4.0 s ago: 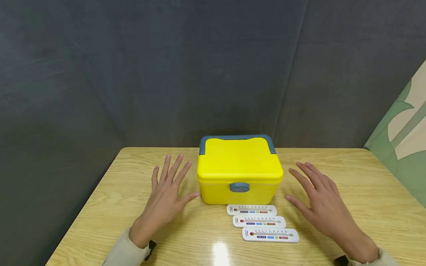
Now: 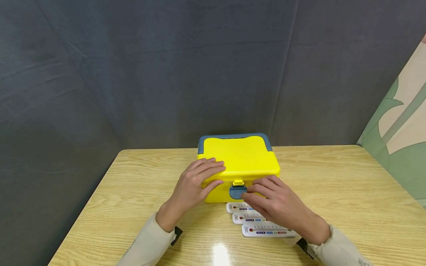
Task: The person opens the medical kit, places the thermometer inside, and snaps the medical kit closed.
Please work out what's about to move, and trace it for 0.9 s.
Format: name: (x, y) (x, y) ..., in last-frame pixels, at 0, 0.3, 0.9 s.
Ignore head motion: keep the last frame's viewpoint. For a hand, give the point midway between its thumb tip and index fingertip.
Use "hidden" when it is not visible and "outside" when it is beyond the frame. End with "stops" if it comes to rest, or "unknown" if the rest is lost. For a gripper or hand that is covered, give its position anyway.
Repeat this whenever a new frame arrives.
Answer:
right hand: (249, 202) (249, 202) (268, 183)

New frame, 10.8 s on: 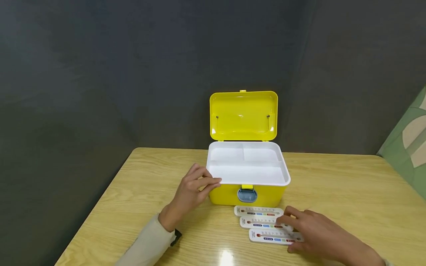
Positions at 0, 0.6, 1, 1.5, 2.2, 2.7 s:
white thermometer: (277, 236) (277, 236) (277, 236) (274, 231) (275, 224) (275, 223)
right hand: (285, 241) (287, 240) (286, 239) (283, 228) (284, 224) (285, 221)

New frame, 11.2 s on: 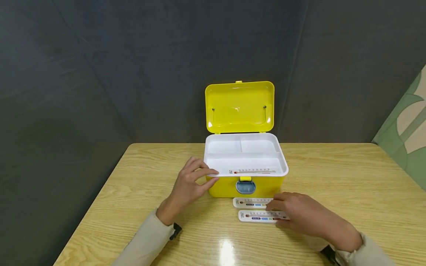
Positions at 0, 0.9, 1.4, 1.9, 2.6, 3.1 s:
white thermometer: (264, 216) (264, 218) (264, 217) (264, 215) (264, 208) (265, 203)
right hand: (276, 219) (276, 223) (275, 219) (275, 215) (274, 206) (276, 203)

